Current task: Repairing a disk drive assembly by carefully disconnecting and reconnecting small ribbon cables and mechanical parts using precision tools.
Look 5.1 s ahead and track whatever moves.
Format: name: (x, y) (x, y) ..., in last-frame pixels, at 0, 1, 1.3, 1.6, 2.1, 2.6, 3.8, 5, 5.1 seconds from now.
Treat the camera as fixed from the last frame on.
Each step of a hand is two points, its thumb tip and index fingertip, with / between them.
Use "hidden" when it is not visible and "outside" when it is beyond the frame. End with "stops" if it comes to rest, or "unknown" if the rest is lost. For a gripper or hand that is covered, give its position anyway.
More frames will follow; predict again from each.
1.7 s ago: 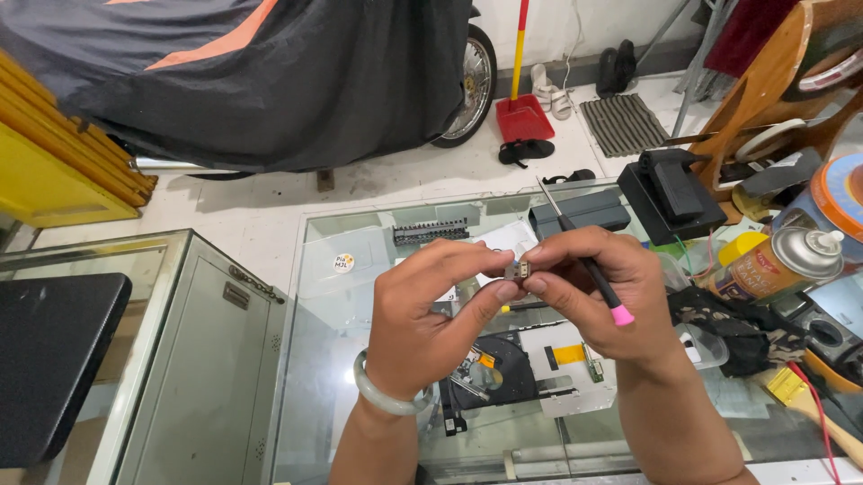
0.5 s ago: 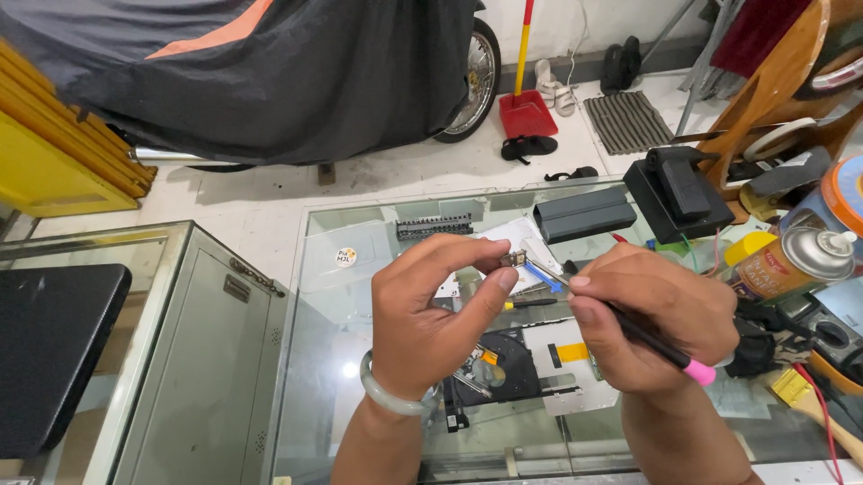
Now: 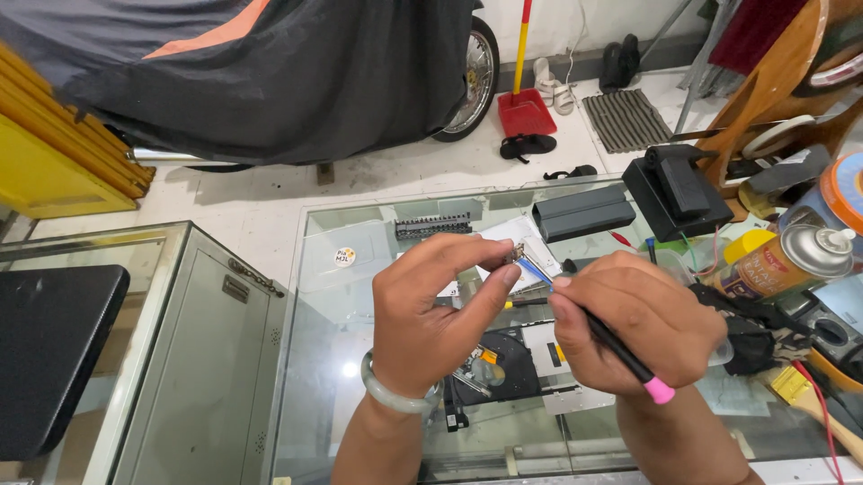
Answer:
black precision screwdriver with pink cap: (589, 322) (618, 264) (621, 262) (628, 265) (603, 315) (643, 284) (682, 299) (699, 306) (700, 304)
small metal disk drive component: (516, 252) (512, 254) (514, 254) (520, 259) (526, 246) (530, 267) (547, 279) (557, 285) (557, 284)
left hand: (515, 267)/(508, 248) (504, 265)/(506, 244) (507, 265)/(508, 245) (513, 268)/(514, 249) (516, 259)/(524, 251) (518, 273)/(517, 260) (525, 285)/(535, 282) (530, 283)/(543, 281) (540, 290)/(543, 277)
right hand: (560, 295)/(566, 291) (580, 253)/(570, 253) (587, 251)/(571, 254) (602, 258)/(580, 258) (575, 287)/(571, 286) (607, 278)/(592, 274) (646, 298)/(639, 284) (652, 310)/(639, 292) (652, 312)/(638, 290)

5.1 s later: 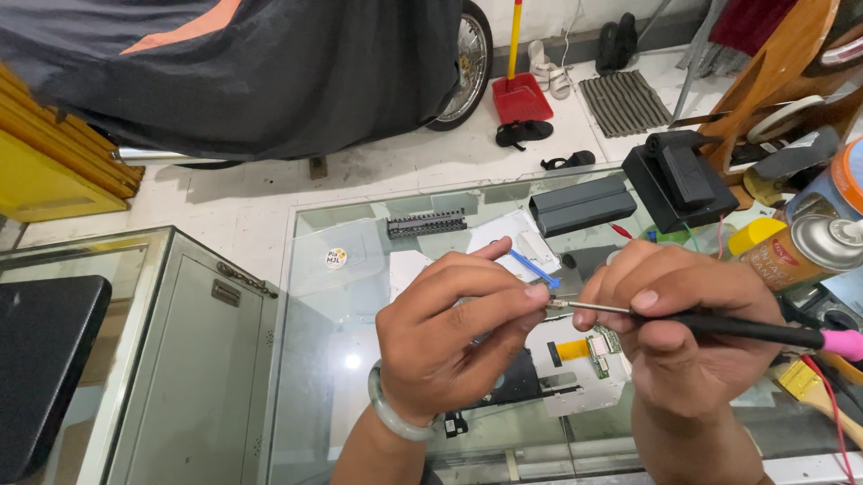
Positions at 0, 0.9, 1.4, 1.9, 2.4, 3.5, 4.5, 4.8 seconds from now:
black precision screwdriver with pink cap: (713, 325) (688, 349) (685, 359) (644, 280) (653, 281) (658, 309) (647, 310) (653, 306)
left hand: (536, 308)/(539, 295) (537, 306)/(530, 285) (535, 303)/(520, 280) (527, 298)/(537, 294) (544, 311)/(529, 293) (542, 316)/(533, 299) (540, 314)/(530, 298) (536, 308)/(523, 290)
right hand: (660, 334)/(643, 306) (629, 344)/(624, 309) (632, 355)/(623, 314) (570, 310)/(587, 265) (574, 310)/(601, 274) (564, 311)/(600, 300) (558, 304)/(591, 293) (557, 304)/(595, 293)

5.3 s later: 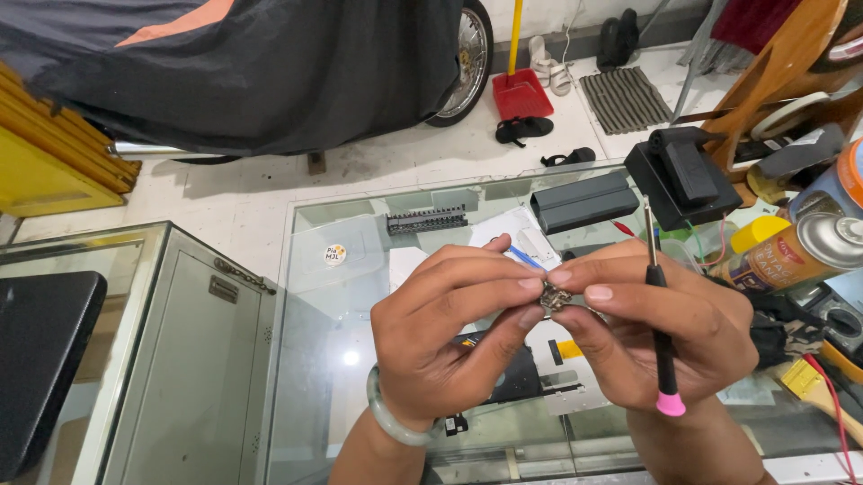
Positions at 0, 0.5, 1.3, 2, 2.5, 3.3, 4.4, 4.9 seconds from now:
black precision screwdriver with pink cap: (659, 306) (660, 308) (677, 375) (664, 388) (655, 392) (661, 390) (604, 401) (619, 418)
small metal disk drive component: (556, 299) (557, 297) (557, 299) (555, 302) (556, 302) (560, 299) (559, 306) (566, 325)
left hand: (539, 306)/(531, 290) (540, 305)/(528, 292) (533, 301)/(529, 295) (534, 305)/(533, 298) (534, 302)/(537, 298) (539, 303)/(535, 298) (538, 330)/(547, 313) (540, 354)/(553, 327)
right hand: (559, 302)/(601, 293) (565, 302)/(602, 293) (729, 398)/(649, 341) (640, 369)/(625, 352) (626, 370)/(616, 349) (630, 364)/(625, 343) (578, 372)/(583, 367) (594, 402)/(596, 389)

